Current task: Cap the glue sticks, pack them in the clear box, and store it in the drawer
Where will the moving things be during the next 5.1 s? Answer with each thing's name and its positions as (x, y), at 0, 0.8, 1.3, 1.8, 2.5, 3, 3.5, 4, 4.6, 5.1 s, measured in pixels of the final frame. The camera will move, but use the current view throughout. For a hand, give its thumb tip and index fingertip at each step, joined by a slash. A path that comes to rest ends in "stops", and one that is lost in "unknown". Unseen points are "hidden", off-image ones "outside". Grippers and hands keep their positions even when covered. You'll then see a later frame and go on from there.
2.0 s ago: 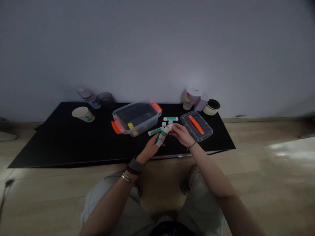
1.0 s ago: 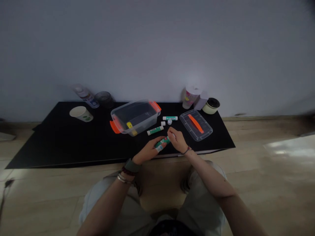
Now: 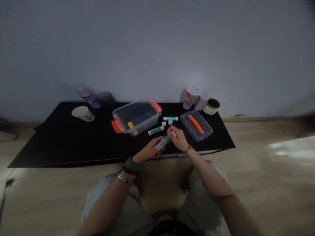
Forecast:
green and white glue stick: (163, 143) (163, 145) (164, 144) (164, 141) hidden hidden hidden (133, 124) stops
white glue stick cap: (173, 134) (172, 135) (173, 135) (169, 134) hidden hidden hidden (131, 121) stops
right hand: (167, 132)/(169, 136) (167, 132)/(169, 137) (166, 133)/(169, 138) (169, 129)/(169, 132) (173, 124)/(170, 129) (169, 128)/(170, 130) (168, 130)/(169, 132) (170, 129)/(172, 130) (171, 130)/(170, 122) (171, 128)/(171, 128)

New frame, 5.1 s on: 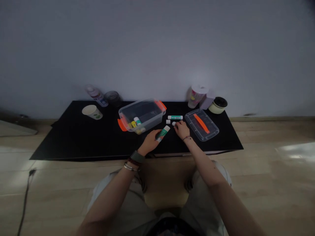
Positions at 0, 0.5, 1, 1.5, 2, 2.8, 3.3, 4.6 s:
green and white glue stick: (163, 133) (161, 132) (163, 134) (165, 139) (167, 139) (169, 138) stops
white glue stick cap: (174, 123) (172, 126) (173, 127) (172, 133) (173, 133) hidden hidden hidden
left hand: (162, 137)/(163, 131) (161, 135)/(162, 129) (163, 135)/(165, 130) (169, 137)/(169, 139) (169, 139)/(170, 136) (172, 139)/(172, 133) (173, 138)/(171, 144) (173, 140)/(172, 140)
right hand: (175, 127)/(175, 127) (171, 128)/(172, 124) (172, 130)/(173, 125) (170, 128)/(172, 130) (172, 127)/(173, 132) (174, 127)/(173, 132) (174, 129)/(174, 133) (173, 129)/(175, 134)

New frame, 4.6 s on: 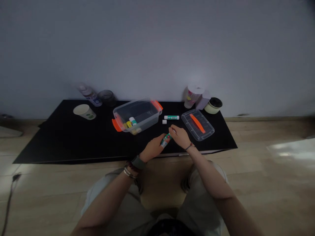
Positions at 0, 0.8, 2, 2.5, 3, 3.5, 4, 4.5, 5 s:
green and white glue stick: (165, 140) hidden (138, 121) stops
green and white glue stick: (172, 117) (172, 117) (172, 117) (172, 117) (176, 117) (163, 131) (159, 127) (160, 129) (164, 132)
white glue stick cap: (164, 122) (164, 122) (164, 122) (164, 122) (164, 122) (166, 121) (168, 119) (171, 117) (174, 120)
right hand: (169, 129)/(171, 134) (172, 124)/(171, 126) (169, 130)/(171, 130) (175, 124)/(173, 117) (177, 122)/(178, 120) (163, 140)/(160, 136) (165, 124)/(164, 119) (169, 118)/(169, 117) (174, 122)/(173, 118)

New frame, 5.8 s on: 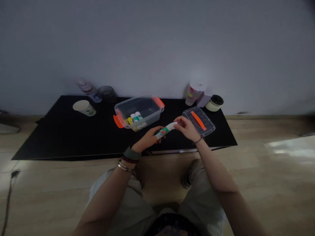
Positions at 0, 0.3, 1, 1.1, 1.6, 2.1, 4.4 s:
green and white glue stick: (163, 132) (163, 134) (166, 136) (167, 136) (167, 135) (166, 136) (144, 113)
white glue stick cap: (173, 125) (173, 129) (173, 131) (173, 131) (174, 129) (174, 132) hidden
left hand: (167, 131)/(167, 131) (168, 132)/(166, 138) (172, 136)/(169, 138) (171, 136)/(170, 135) (173, 133)/(173, 135) (172, 134)/(171, 140) (145, 118)/(141, 114)
right hand: (173, 125)/(174, 123) (172, 126)/(173, 127) (171, 125)/(175, 131) (172, 125)/(175, 131) (173, 123)/(174, 129) (172, 125)/(174, 131) (175, 119)/(171, 122)

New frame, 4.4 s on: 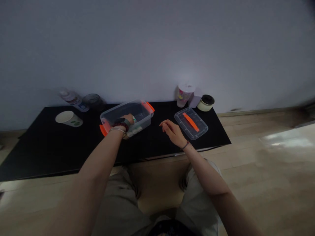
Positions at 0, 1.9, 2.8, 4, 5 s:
green and white glue stick: (134, 119) (168, 132) (168, 132) (168, 132) hidden
clear box with orange latches: (127, 119) (138, 122) (155, 128) (157, 127) (160, 130)
clear lid with orange handle: (191, 123) (191, 123) (191, 122) (182, 112) (159, 125)
left hand: (136, 123)/(132, 119) (122, 129)/(123, 129) (140, 133)/(139, 132) (141, 132)/(140, 132) (137, 124)/(141, 127)
right hand: (163, 124)/(160, 127) (184, 119)/(184, 120) (192, 125)/(194, 123) (178, 119)/(180, 113) (166, 128)/(164, 123)

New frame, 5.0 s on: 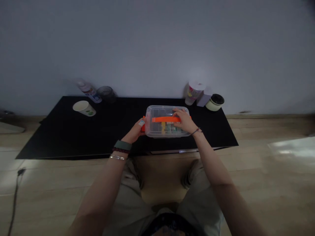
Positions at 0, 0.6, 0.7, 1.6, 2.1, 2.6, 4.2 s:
left hand: (147, 117)/(150, 121) (148, 119)/(149, 121) (149, 120)/(149, 121) (150, 116)/(149, 107) (154, 116)/(153, 107) (145, 117)/(147, 120) unknown
right hand: (174, 124)/(172, 119) (174, 117)/(175, 110) (174, 116)/(176, 108) (173, 116)/(176, 108) (172, 116)/(175, 108) (188, 114)/(186, 118) (185, 117)/(188, 110)

